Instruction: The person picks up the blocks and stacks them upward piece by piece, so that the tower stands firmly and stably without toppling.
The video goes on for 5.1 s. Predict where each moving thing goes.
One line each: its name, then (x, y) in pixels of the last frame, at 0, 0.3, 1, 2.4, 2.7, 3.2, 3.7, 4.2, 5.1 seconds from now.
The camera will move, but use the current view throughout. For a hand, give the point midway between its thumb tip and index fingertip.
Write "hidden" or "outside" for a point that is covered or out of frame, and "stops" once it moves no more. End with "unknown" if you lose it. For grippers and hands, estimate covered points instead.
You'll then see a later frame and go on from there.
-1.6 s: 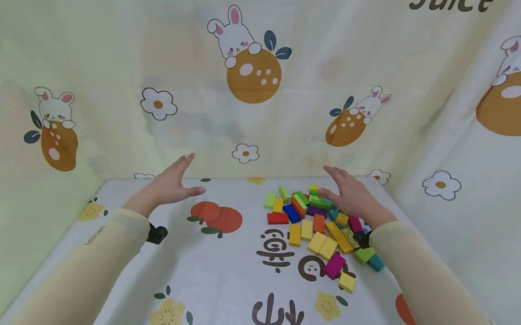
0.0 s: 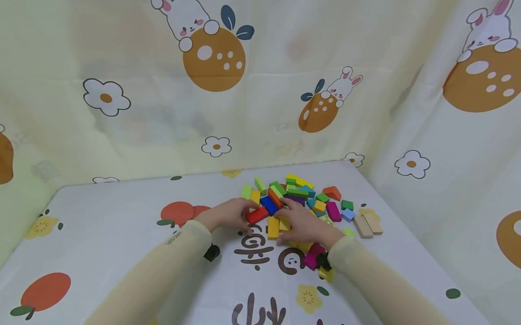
red block: (257, 216) (258, 218) (232, 235) (214, 257) stops
golden yellow block: (274, 228) (274, 228) (260, 238) (226, 255) stops
pale yellow block: (285, 224) (285, 224) (285, 224) (285, 224) (285, 224) (285, 224) (285, 224) (284, 220) (212, 230)
pale yellow block: (293, 244) (293, 244) (293, 244) (293, 244) (293, 244) (293, 244) (293, 244) (294, 234) (256, 243)
left hand: (266, 218) (267, 218) (241, 235) (223, 257) (223, 258) (239, 235) (276, 222) (290, 221) (221, 229)
right hand: (283, 226) (284, 227) (268, 236) (237, 252) (236, 252) (257, 234) (299, 227) (305, 234) (270, 242)

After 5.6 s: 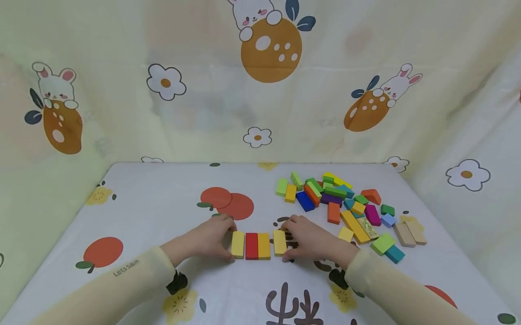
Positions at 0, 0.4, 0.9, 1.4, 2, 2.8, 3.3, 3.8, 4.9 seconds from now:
dark blue block: (305, 201) (305, 201) (305, 201) (305, 201) (305, 201) (305, 201) (305, 201) (304, 202) (259, 225)
left hand: (245, 244) (244, 244) (246, 245) (246, 246) (255, 246) (255, 246) (254, 245) (254, 245) (245, 244)
right hand: (289, 242) (286, 244) (285, 244) (285, 244) (285, 244) (289, 234) (315, 205) (316, 208) (275, 221)

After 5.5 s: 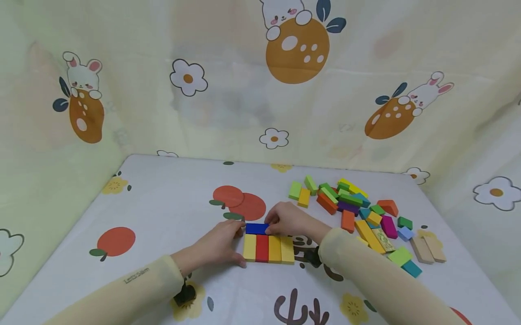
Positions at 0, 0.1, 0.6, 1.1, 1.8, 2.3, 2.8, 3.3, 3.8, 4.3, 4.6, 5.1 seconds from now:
orange block: (327, 203) (327, 203) (327, 203) (325, 204) (323, 204) (323, 211) (292, 228) (282, 231) stops
light green block: (330, 195) (330, 195) (330, 195) (330, 195) (330, 195) (330, 195) (330, 195) (330, 195) (330, 195) (330, 195) (326, 199) (325, 206)
right hand: (273, 227) (273, 227) (273, 228) (303, 210) (336, 209) (336, 213) (308, 227) (298, 230) (297, 228) (335, 199) (338, 203) (336, 208)

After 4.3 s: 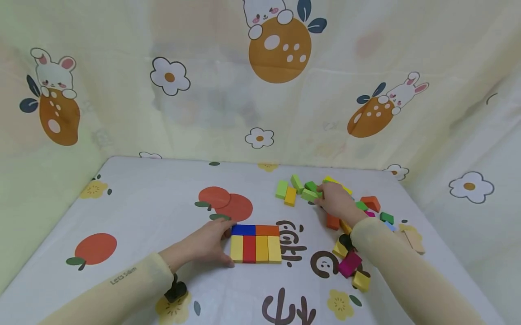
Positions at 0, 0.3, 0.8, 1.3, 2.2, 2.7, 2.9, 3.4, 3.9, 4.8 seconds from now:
light green block: (310, 196) (310, 198) (308, 204) (302, 225) (294, 271) (270, 270) (262, 269) (248, 268) stops
right hand: (321, 197) (324, 201) (322, 206) (317, 227) (311, 272) (290, 271) (283, 273) (269, 276) (264, 274) (269, 266)

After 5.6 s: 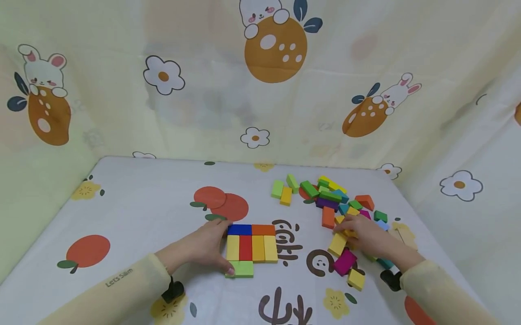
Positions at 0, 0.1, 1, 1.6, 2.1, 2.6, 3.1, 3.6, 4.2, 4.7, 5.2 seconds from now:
pale yellow block: (338, 244) (335, 242) (297, 262) (282, 273) (269, 268) stops
orange block: (328, 217) (328, 217) (328, 217) (328, 217) (328, 217) (328, 217) (328, 217) (329, 217) (328, 217) (311, 229) (310, 228)
right hand: (344, 237) (343, 238) (313, 260) (298, 272) (287, 269) (286, 274) (305, 238) (330, 215) (331, 217) (316, 227) (317, 228)

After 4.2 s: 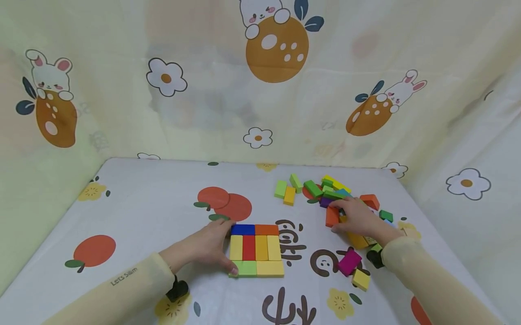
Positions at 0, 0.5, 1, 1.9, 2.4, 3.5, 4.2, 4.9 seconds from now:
orange block: (332, 217) (314, 229) (314, 228) (247, 244) stops
right hand: (335, 217) (320, 227) (321, 228) (257, 244) (256, 244) (262, 238) (328, 212) (298, 195)

